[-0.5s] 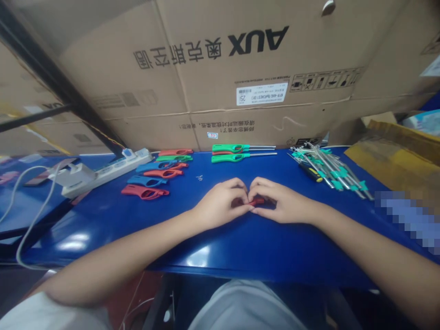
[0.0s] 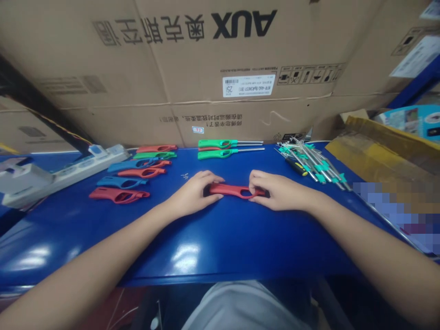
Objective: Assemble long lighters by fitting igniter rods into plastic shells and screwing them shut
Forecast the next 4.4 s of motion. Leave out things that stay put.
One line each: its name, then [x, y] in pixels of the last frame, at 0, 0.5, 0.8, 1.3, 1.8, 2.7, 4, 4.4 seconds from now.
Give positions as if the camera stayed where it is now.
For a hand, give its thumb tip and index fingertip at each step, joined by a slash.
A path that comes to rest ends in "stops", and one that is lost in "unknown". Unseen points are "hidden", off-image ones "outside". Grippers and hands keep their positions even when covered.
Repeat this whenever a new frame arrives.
red plastic lighter shell half (base): [235, 192] [239, 195] [243, 209] [241, 206] [241, 207] [240, 209] [235, 207] [230, 206]
red plastic lighter shell half (cover): [232, 189] [228, 187] [234, 188] [234, 190] [234, 191] [233, 191] [231, 190] [222, 190]
left hand: [223, 196]/[226, 183] [223, 195]/[225, 182] [227, 196]/[226, 184] [220, 204]/[231, 197] [218, 204]/[231, 197] [222, 208]/[235, 198] [215, 205]/[224, 198] [206, 202]/[213, 198]
right hand: [253, 200]/[255, 196] [255, 184]/[263, 190] [255, 204]/[272, 200] [252, 200]/[252, 198] stops

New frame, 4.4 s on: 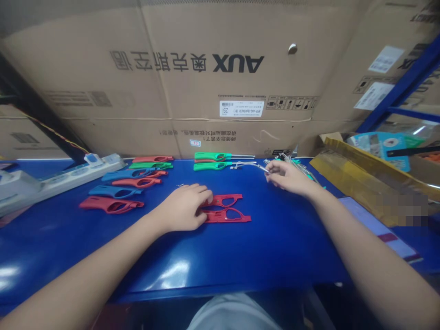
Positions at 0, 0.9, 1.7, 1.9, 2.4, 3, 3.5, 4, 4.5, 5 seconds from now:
metal igniter rod with wires and green collar: [269, 171] [247, 193] [246, 200] [246, 206] [248, 214] [247, 216] [246, 215] [248, 214] [248, 214] [252, 213]
left hand: [200, 212]/[207, 208] [221, 195]/[220, 195] [222, 200]/[223, 196] [219, 207]/[223, 205] [215, 213]/[224, 213] [212, 215]/[216, 218] [216, 214]/[222, 211] [218, 214]/[217, 215] [216, 219]/[219, 212] [223, 218]/[226, 214]
right hand: [268, 177]/[267, 175] [248, 197]/[248, 195] [247, 202]/[242, 202] [247, 208]/[240, 209] [246, 218]/[238, 221] [246, 218]/[238, 221] [248, 218]/[244, 220] [248, 218]/[249, 217] [245, 223]/[252, 216] [253, 213]/[259, 216]

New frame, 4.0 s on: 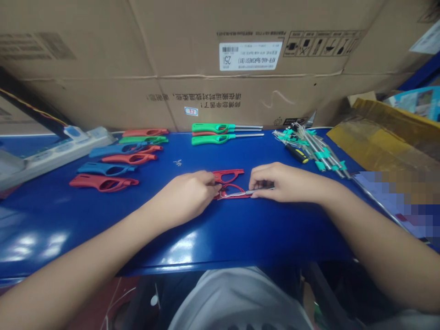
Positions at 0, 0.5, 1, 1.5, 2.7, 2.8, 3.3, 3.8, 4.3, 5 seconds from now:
red plastic lighter shell half (base): [223, 194] [225, 194] [229, 192] [230, 193] stops
left hand: [219, 191]/[219, 193] [217, 197]/[221, 190] [225, 196]/[228, 192] [228, 196]/[227, 196] [228, 197]/[235, 199] [227, 197]/[236, 199] [226, 196]/[235, 199] [227, 197]/[238, 198] [226, 196]/[238, 197] [226, 195]/[240, 195]
right hand: [253, 196]/[254, 195] [249, 201]/[257, 194] [259, 191]/[265, 193] [256, 192]/[263, 191] [248, 191]/[245, 194] [248, 192]/[243, 195] stops

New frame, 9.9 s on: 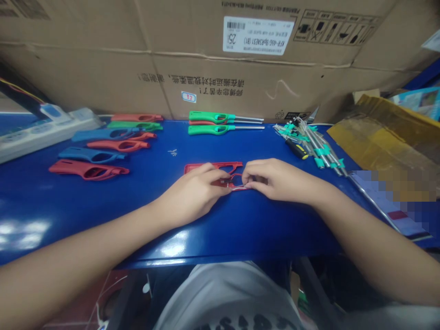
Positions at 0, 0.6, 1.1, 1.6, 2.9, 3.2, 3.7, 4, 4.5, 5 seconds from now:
metal igniter rod with wires and green collar: [253, 182] [253, 183] [254, 183] [253, 183] [252, 183] [253, 183] [257, 186] [257, 182] [262, 179] [265, 179]
left hand: [225, 192]/[233, 192] [225, 190]/[242, 190] [223, 188]/[242, 190] [224, 188]/[241, 190] [226, 190]/[238, 190] [225, 191]/[237, 191] [226, 189]/[236, 189] [225, 188]/[230, 184] stops
right hand: [249, 184]/[248, 187] [249, 183]/[246, 186] [249, 184]/[246, 188] [247, 184]/[245, 186] [244, 184]/[245, 187] [247, 183]/[245, 185] [255, 191]/[250, 193] [251, 188]/[248, 192] [259, 159]/[256, 159] [311, 148]/[307, 143]

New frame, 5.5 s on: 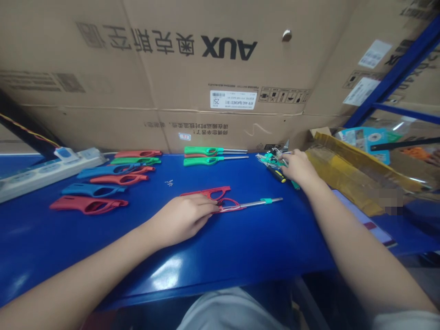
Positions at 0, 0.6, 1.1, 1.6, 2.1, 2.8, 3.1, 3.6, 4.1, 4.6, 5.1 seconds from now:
metal igniter rod with wires and green collar: [252, 204] [253, 205] [253, 205] [252, 205] [251, 205] [252, 204] [251, 205] [251, 205] [251, 205] [250, 207] [244, 206]
small green plastic trigger piece: hidden hidden hidden hidden [240, 182] [241, 189] [242, 194] [243, 195] [241, 191] [234, 194] [229, 206]
left hand: [211, 214]/[223, 213] [215, 215]/[225, 212] [216, 216]/[225, 214] [216, 214]/[225, 212] [220, 216]/[230, 207] [222, 213]/[230, 212] [222, 213]/[227, 214] [223, 212]/[227, 210] [223, 212]/[228, 212] [224, 214]/[226, 215] [222, 215]/[219, 206]
right hand: [282, 166]/[279, 160] [282, 166]/[280, 163] [282, 167]/[280, 163] [280, 162]/[278, 161] [238, 188]/[233, 183] [238, 180]/[244, 191] [237, 180]/[249, 192] [237, 188]/[243, 194] [243, 195]/[247, 192] [238, 199]/[241, 197] [238, 205]/[236, 208]

